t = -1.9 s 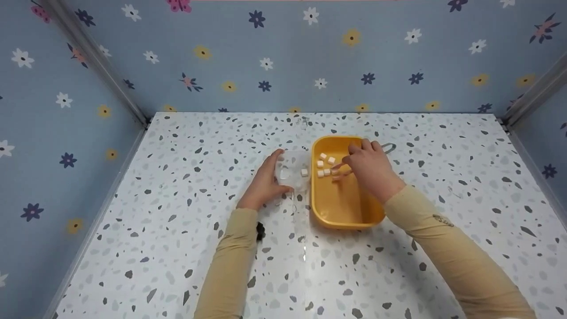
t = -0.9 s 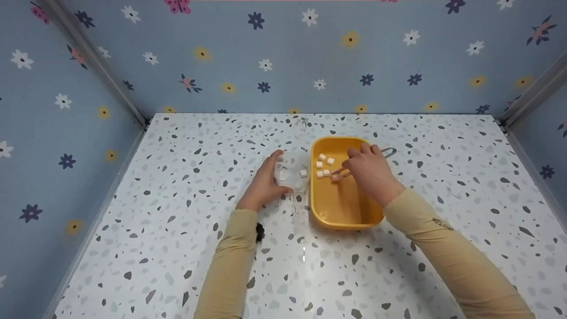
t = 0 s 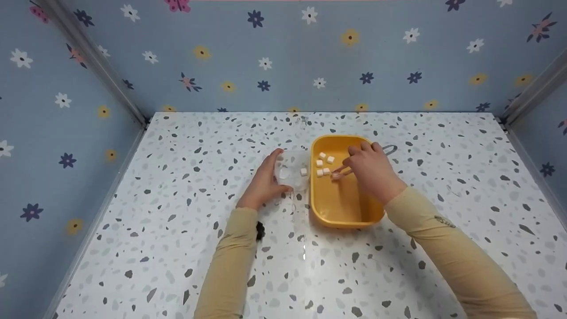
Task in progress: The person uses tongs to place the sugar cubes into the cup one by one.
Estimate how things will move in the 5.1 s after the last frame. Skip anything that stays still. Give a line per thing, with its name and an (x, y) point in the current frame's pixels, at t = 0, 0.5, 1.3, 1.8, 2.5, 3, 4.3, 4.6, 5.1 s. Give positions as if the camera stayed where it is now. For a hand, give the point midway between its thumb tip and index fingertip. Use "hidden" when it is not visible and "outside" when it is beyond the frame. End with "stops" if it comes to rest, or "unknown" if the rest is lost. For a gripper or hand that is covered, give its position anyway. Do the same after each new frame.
pink-tipped tongs: (346, 168) (346, 161) (327, 157) (318, 162) (316, 164) (316, 165) (324, 163) (332, 161) (341, 162)
white sugar cube: (336, 175) (334, 166) (313, 162) (306, 167) (304, 168) stops
right hand: (345, 165) (346, 155) (327, 151) (319, 155) (316, 158) (316, 158) (321, 153) (329, 150) (338, 151)

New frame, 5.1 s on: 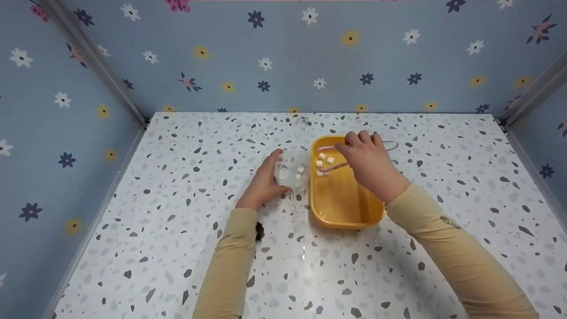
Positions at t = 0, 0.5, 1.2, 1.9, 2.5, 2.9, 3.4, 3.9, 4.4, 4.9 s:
right hand: (338, 152) (340, 156) (338, 161) (337, 163) (337, 165) (338, 168) (338, 168) (339, 167) (343, 163) (340, 157)

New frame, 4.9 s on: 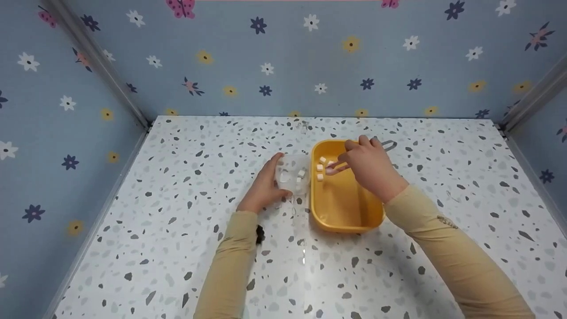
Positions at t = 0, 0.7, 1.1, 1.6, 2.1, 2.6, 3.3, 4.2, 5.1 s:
pink-tipped tongs: (342, 165) (327, 163) (319, 166) (318, 168) (318, 169) (319, 169) (331, 162) (343, 161) (346, 166)
white sugar cube: (330, 170) (314, 167) (306, 171) (304, 173) (302, 173) (302, 173) hidden hidden hidden
right hand: (341, 161) (328, 156) (320, 160) (317, 161) (317, 162) (318, 160) (327, 152) (338, 150) (341, 156)

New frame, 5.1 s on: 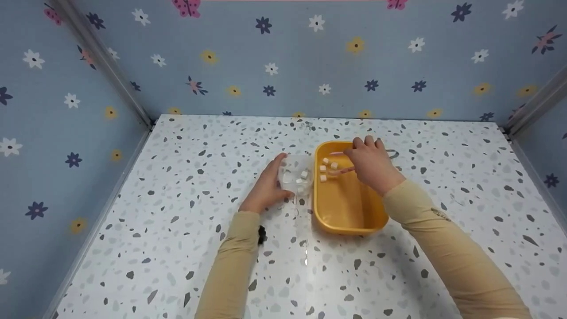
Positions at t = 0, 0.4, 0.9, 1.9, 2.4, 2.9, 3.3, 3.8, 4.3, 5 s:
pink-tipped tongs: (349, 167) (349, 170) (348, 170) (347, 170) (346, 169) (346, 169) (345, 170) (349, 165) (344, 153) (322, 165)
white sugar cube: (334, 165) (334, 165) (334, 165) (334, 171) (334, 172) (334, 174) (334, 174) (336, 169) (328, 156) (309, 168)
right hand: (345, 158) (345, 160) (346, 162) (345, 164) (345, 164) (344, 165) (343, 165) (347, 161) (344, 150) (322, 160)

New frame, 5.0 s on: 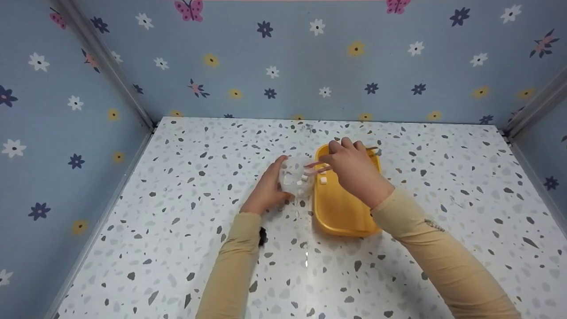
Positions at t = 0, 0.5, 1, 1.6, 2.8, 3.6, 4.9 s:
pink-tipped tongs: (322, 167) (320, 170) (321, 170) (324, 172) (343, 170) (342, 179) (337, 178)
right hand: (322, 162) (321, 165) (321, 165) (322, 165) (339, 161) (339, 170) (336, 173)

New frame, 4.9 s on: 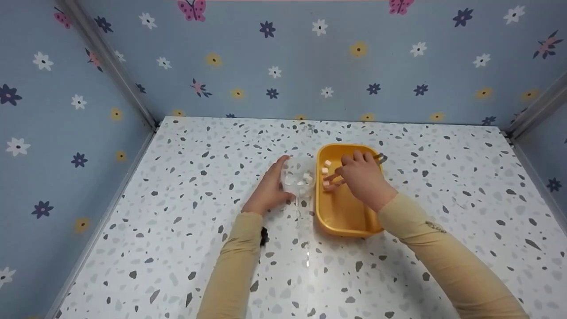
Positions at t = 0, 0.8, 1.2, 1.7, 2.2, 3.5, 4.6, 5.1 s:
pink-tipped tongs: (338, 178) (339, 180) (340, 180) (344, 171) (342, 164) (325, 170) stops
white sugar cube: (326, 183) (327, 186) (329, 187) (330, 176) (327, 170) (311, 173) (309, 175) hidden
right hand: (337, 173) (336, 176) (339, 175) (344, 167) (343, 161) (326, 165) stops

